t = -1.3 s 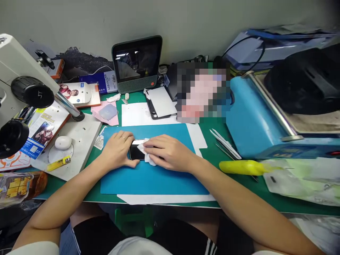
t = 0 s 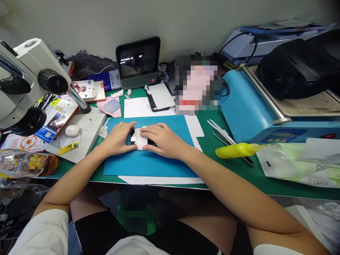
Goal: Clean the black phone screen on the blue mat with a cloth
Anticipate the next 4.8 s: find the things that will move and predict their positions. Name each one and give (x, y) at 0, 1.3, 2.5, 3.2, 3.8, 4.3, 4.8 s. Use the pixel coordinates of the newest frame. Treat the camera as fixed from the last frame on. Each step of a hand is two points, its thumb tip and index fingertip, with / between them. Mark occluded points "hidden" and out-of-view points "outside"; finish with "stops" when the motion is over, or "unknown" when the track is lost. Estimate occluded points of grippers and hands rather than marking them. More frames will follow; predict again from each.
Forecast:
white cleaning cloth: (141, 139) (136, 145) (139, 149) (144, 147) (146, 146) (152, 137) (169, 137)
black phone: (146, 137) (152, 137) (155, 137) stops
left hand: (137, 146)/(137, 124) (136, 141)/(142, 136) (137, 142)/(142, 142) (139, 143)/(150, 141) (141, 145)/(153, 140) (151, 155)/(158, 146) (160, 154)/(171, 143)
right hand: (140, 147)/(137, 136) (154, 139)/(148, 123) (171, 114)/(151, 120) (170, 112)/(151, 121) (174, 108)/(152, 121) (183, 104)/(155, 122) (164, 105)/(155, 117)

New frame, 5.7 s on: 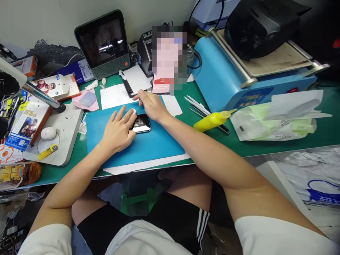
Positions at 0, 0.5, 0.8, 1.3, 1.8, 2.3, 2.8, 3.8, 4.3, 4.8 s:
white cleaning cloth: (132, 113) (128, 118) (140, 115) (120, 120) (116, 132) (130, 130) (119, 132) (110, 138) (121, 133) (132, 131)
left hand: (132, 129)/(137, 115) (128, 131)/(137, 119) (141, 128)/(148, 116) (120, 132)/(127, 118) (115, 148)/(121, 131) (130, 149)/(137, 130) (123, 144)/(126, 132) (111, 136)/(114, 136) (119, 136)/(120, 136) (129, 134)/(130, 136)
right hand: (139, 85)/(132, 102) (140, 84)/(132, 104) (146, 82)/(133, 104) (145, 84)/(131, 103) (144, 88)/(130, 107) (143, 88)/(130, 107) (144, 92)/(131, 110) (127, 111)/(131, 114) (127, 109)/(131, 114) (128, 107)/(132, 112)

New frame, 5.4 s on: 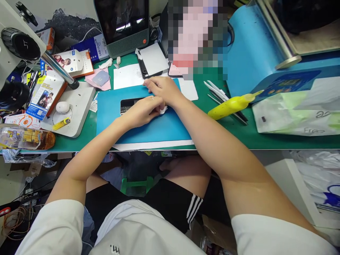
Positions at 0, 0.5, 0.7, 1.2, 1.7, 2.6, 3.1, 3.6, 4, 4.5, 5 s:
white cleaning cloth: (163, 109) (131, 111) (127, 112) (125, 106) (123, 96) (121, 98) (124, 100) (140, 94) (157, 94) (157, 105) (126, 102)
left hand: (157, 112)/(159, 113) (131, 115)/(133, 115) (125, 115)/(129, 113) (124, 108)/(126, 94) (122, 101)/(123, 90) (123, 104)/(125, 95) (125, 106)/(123, 98) (139, 101)/(133, 86) (158, 101)/(151, 77) (155, 114)/(144, 85) (126, 107)/(128, 105)
right hand: (141, 79)/(146, 91) (142, 78)/(147, 92) (143, 79)/(147, 92) (143, 77)/(148, 92) (143, 77)/(148, 92) (143, 78)/(147, 92) (142, 78)/(147, 92) (149, 69)/(144, 87) (168, 59)/(148, 77) (162, 63)/(145, 81) (139, 86)/(139, 92)

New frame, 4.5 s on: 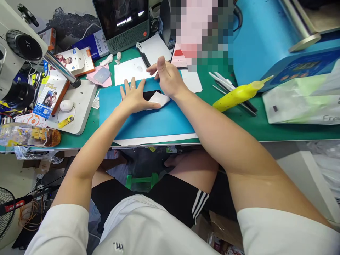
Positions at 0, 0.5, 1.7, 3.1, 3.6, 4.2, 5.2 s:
white cleaning cloth: (159, 100) (127, 98) (117, 107) hidden hidden hidden (114, 111)
black phone: (147, 99) (147, 99) (147, 99) (141, 104) (140, 104) stops
left hand: (156, 109)/(145, 80) (126, 103)/(129, 101) (123, 107)/(118, 104) (128, 116)/(128, 91) (127, 115)/(128, 89) (127, 114)/(127, 90) (120, 86)/(127, 93)
right hand: (161, 55)/(145, 75) (139, 81)/(140, 87) (122, 96)/(120, 104) (125, 99)/(124, 101) (126, 98)/(124, 101) (126, 98)/(122, 100) (155, 70)/(153, 87)

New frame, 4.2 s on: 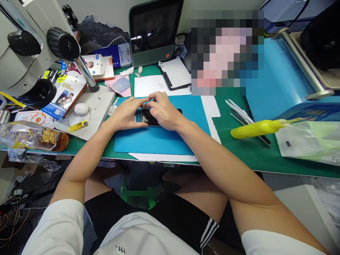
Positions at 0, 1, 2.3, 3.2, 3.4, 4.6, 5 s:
white cleaning cloth: hidden (134, 120) (133, 118) (149, 109) (156, 123) (160, 122) (162, 123)
left hand: (146, 126)/(150, 101) (148, 96)/(148, 104) (139, 104)/(141, 103) (145, 100)/(141, 103) (150, 110)/(149, 112) (155, 123)/(150, 127) (159, 124)/(163, 119)
right hand: (150, 109)/(143, 110) (191, 89)/(178, 102) (181, 94)/(174, 86) (178, 93)/(172, 89) (157, 118)/(153, 104) (159, 116)/(157, 117) (162, 109)/(158, 111)

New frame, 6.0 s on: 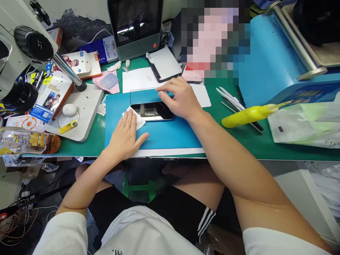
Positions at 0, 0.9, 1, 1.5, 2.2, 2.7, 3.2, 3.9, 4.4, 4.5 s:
white cleaning cloth: (135, 119) (135, 118) (135, 119) (134, 123) (133, 125) (135, 117) (140, 115) (160, 114) (162, 121) (161, 122)
black phone: (152, 111) (152, 111) (151, 111) (150, 114) (148, 118) stops
left hand: (147, 135)/(137, 113) (144, 131)/(134, 112) (145, 134)/(134, 114) (149, 140)/(136, 118) (146, 142)/(136, 119) (153, 132)/(137, 109) (167, 135)/(145, 109) (189, 134)/(167, 107) (191, 145)/(169, 116) (189, 147)/(168, 118)
right hand: (159, 92)/(154, 95) (165, 122)/(164, 106) (165, 123)/(165, 107) (163, 126)/(164, 111) (161, 130)/(161, 114) (158, 122)/(162, 113) (163, 106)/(162, 111) (168, 102)/(163, 106) stops

